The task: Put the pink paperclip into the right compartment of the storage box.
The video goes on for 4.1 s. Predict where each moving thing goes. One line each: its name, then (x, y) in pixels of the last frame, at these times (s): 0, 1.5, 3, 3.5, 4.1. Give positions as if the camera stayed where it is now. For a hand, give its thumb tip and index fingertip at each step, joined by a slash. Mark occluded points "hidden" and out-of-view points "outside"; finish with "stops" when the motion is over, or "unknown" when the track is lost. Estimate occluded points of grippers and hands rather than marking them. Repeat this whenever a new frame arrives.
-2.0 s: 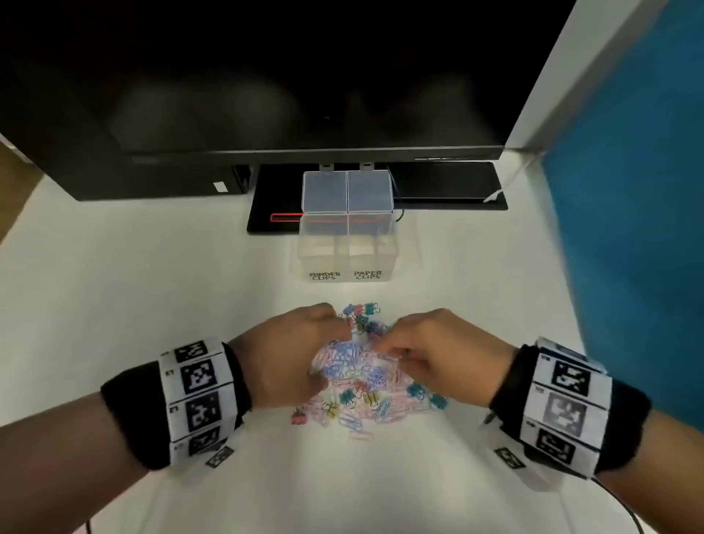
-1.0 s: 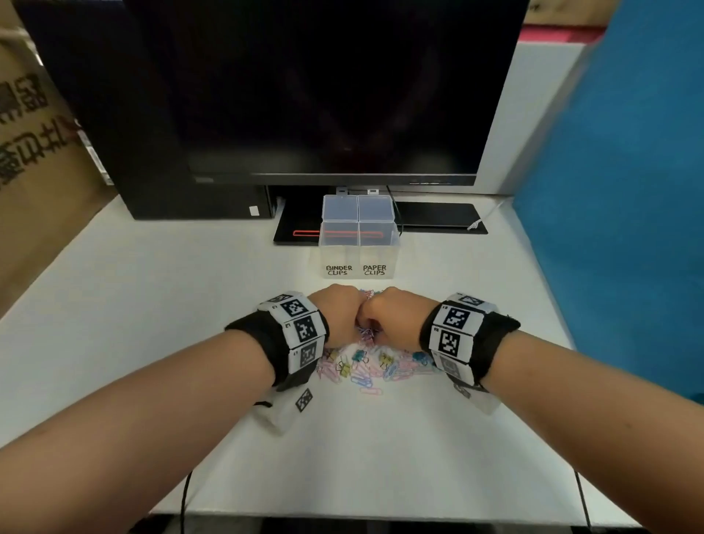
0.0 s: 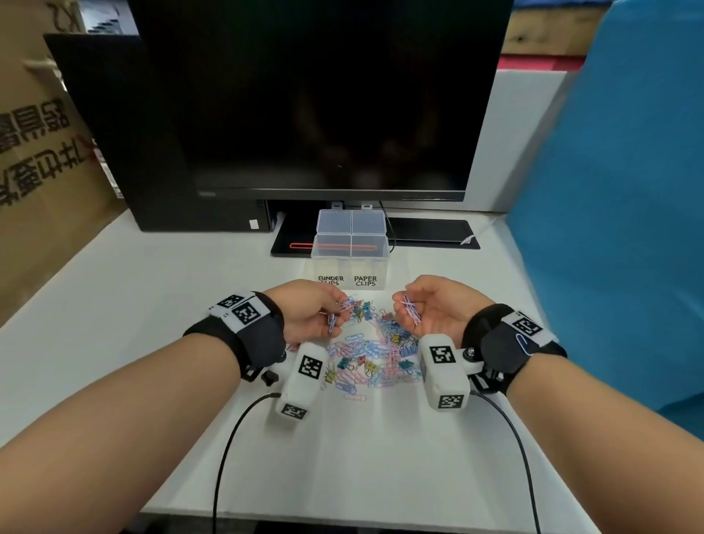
bunch of pink and blue paperclips: (332, 322) hidden (332, 267) (354, 237) hidden
bunch of pink and blue paperclips: (410, 308) hidden (423, 252) (386, 237) hidden
left hand: (335, 314)/(345, 307) (346, 323)/(337, 328) (346, 262)/(346, 265) (363, 200)/(358, 230) (366, 210)/(372, 234)
right hand: (399, 292)/(397, 300) (383, 324)/(406, 328) (407, 253)/(406, 254) (385, 237)/(377, 230) (392, 243)/(376, 245)

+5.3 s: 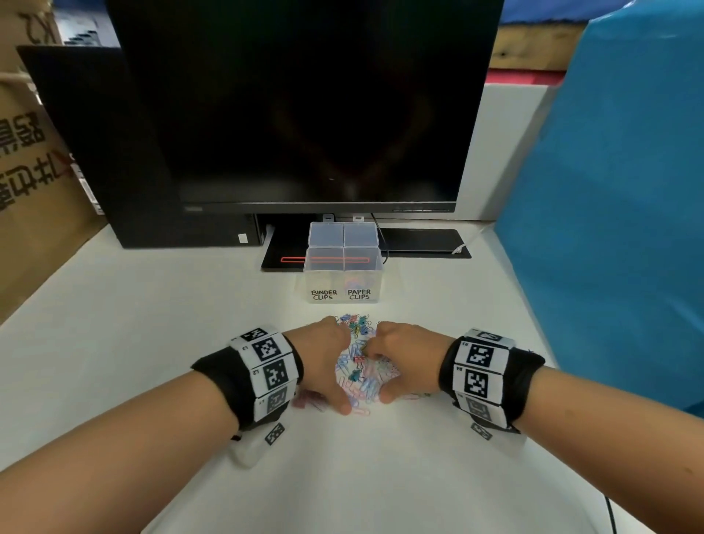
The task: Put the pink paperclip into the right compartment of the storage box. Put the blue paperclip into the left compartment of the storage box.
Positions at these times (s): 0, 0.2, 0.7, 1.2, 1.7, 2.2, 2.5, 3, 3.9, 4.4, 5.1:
bunch of pink and blue paperclips: hidden hidden hidden (322, 328) (300, 325) hidden hidden hidden (332, 260) hidden hidden
bunch of pink and blue paperclips: hidden hidden hidden (393, 328) (414, 306) hidden hidden hidden hidden hidden hidden
left hand: (351, 411)/(345, 351) (350, 393)/(351, 355) (342, 367)/(345, 347) (326, 340)/(329, 332) (306, 315)/(306, 316) (352, 383)/(319, 354) (342, 381)/(322, 364) (326, 339)/(306, 357) (345, 261)/(335, 268) (366, 223)/(362, 241) (370, 216)/(375, 241)
right hand: (379, 402)/(371, 360) (374, 383)/(363, 359) (376, 353)/(368, 349) (388, 323)/(392, 323) (400, 292)/(403, 296) (366, 380)/(377, 349) (353, 366)/(359, 346) (373, 351)/(376, 358) (375, 244)/(372, 237) (377, 266)/(384, 261) (380, 265)/(388, 261)

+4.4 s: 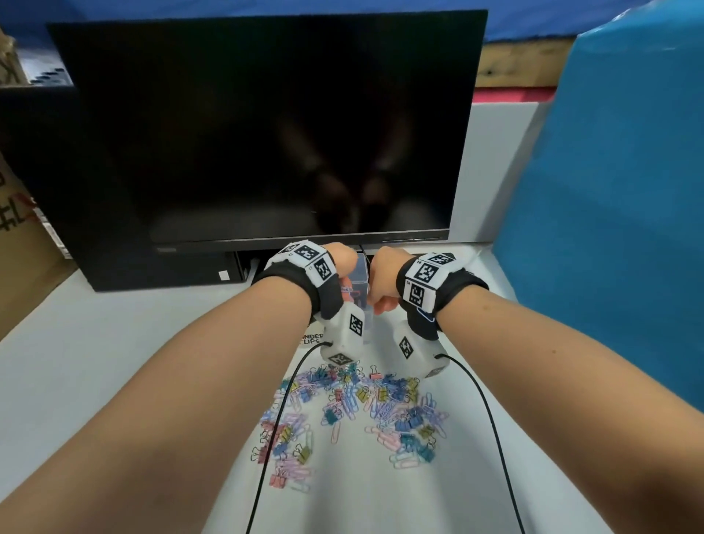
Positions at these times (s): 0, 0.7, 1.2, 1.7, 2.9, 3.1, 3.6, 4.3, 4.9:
bunch of pink and blue paperclips: hidden hidden hidden hidden hidden (328, 382) (289, 388) (255, 378) hidden
left hand: (353, 259)/(351, 276) (356, 251)/(363, 278) (335, 329)/(336, 333) (372, 448)/(377, 399) (365, 398)/(367, 386) (332, 395)/(332, 383) (292, 392)/(298, 388) (255, 370)/(260, 363) (307, 425)/(277, 409)
right hand: (367, 305)/(375, 298) (371, 302)/(379, 298) (413, 362)/(421, 353) (438, 435)/(416, 393) (440, 402)/(435, 399) (432, 403)/(436, 409) (426, 400)/(438, 411) (404, 355)/(391, 363) (308, 394)/(296, 365)

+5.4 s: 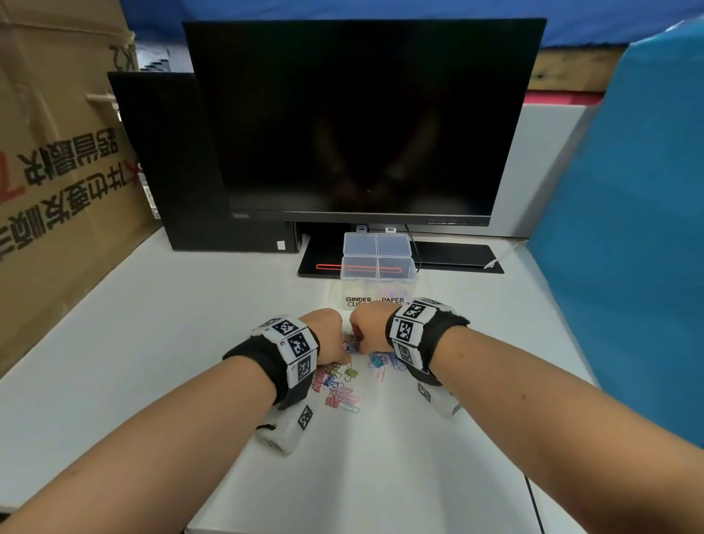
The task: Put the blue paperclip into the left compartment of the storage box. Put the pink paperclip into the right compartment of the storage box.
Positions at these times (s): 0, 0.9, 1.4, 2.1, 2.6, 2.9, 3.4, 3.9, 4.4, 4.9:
bunch of pink and blue paperclips: hidden hidden (345, 324) (343, 322) (337, 282) (370, 250) hidden hidden hidden hidden
bunch of pink and blue paperclips: hidden (404, 316) (418, 323) (428, 286) (400, 268) hidden hidden hidden hidden hidden
left hand: (348, 357)/(332, 352) (348, 327)/(335, 342) (356, 315)/(356, 316) (372, 318)/(364, 331) (356, 285)/(355, 289) (377, 237)/(383, 247) (398, 220)/(407, 247) (361, 348)/(363, 330) (353, 415)/(361, 367) (361, 392)/(362, 382)
right hand: (355, 347)/(366, 339) (403, 329)/(416, 326) (410, 321)/(397, 320) (407, 290)/(407, 291) (403, 259)/(395, 254) (410, 269)/(418, 268) (410, 272)/(415, 273) (422, 296)/(416, 296) (417, 362)/(400, 356) (399, 369)/(394, 361)

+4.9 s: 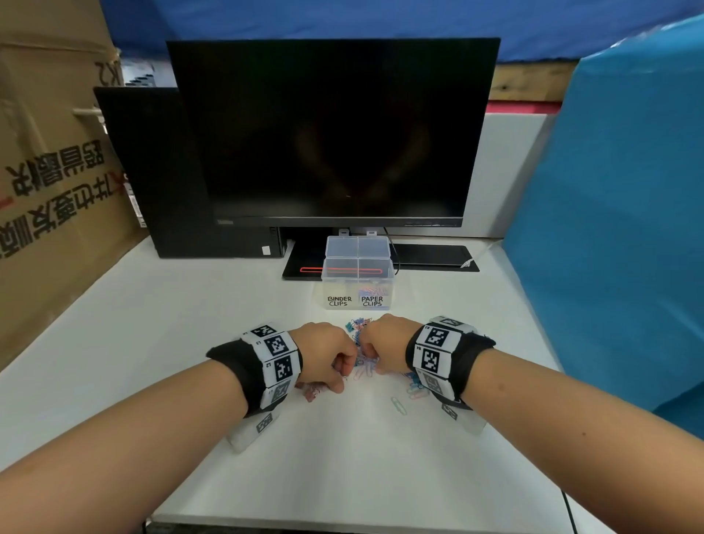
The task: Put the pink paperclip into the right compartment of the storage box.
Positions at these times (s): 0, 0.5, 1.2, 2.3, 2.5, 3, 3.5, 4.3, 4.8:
left hand: (342, 385)/(343, 375) (343, 339)/(342, 339) (297, 335)/(290, 336) (316, 356)/(313, 352) (317, 356)/(313, 351) (294, 328)/(298, 330) (361, 320)/(343, 333) (360, 355)/(363, 342) (340, 339)/(326, 337)
right hand: (378, 361)/(374, 355) (386, 354)/(381, 357) (381, 357)/(381, 362) (333, 347)/(334, 343) (336, 351)/(334, 345) (399, 315)/(389, 311) (416, 327)/(418, 322) (397, 345)/(411, 342) (413, 326)/(426, 330)

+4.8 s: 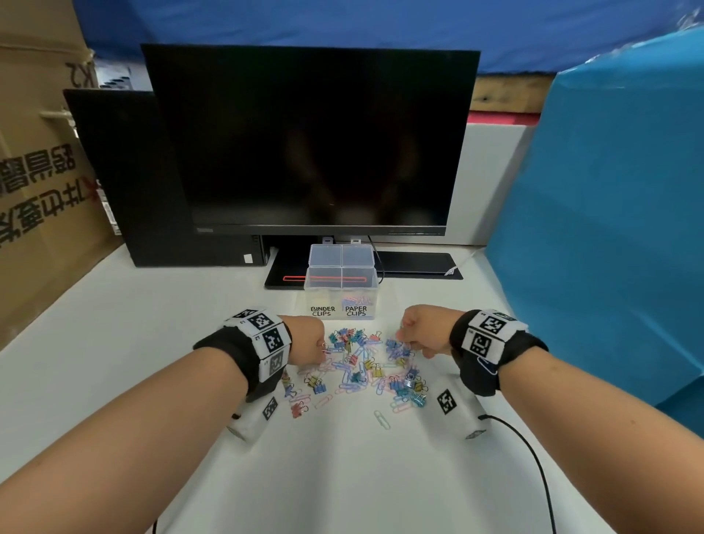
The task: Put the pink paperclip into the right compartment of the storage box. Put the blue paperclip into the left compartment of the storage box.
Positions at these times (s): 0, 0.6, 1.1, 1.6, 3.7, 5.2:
left hand: (323, 351)/(308, 350) (315, 342)/(309, 348) (364, 373)/(353, 361) (357, 393)/(352, 357) (366, 241)/(367, 267) (337, 339)/(330, 338)
right hand: (397, 337)/(409, 341) (414, 333)/(419, 343) (393, 396)/(398, 366) (380, 385)/(384, 363) (383, 263)/(375, 265) (447, 345)/(439, 346)

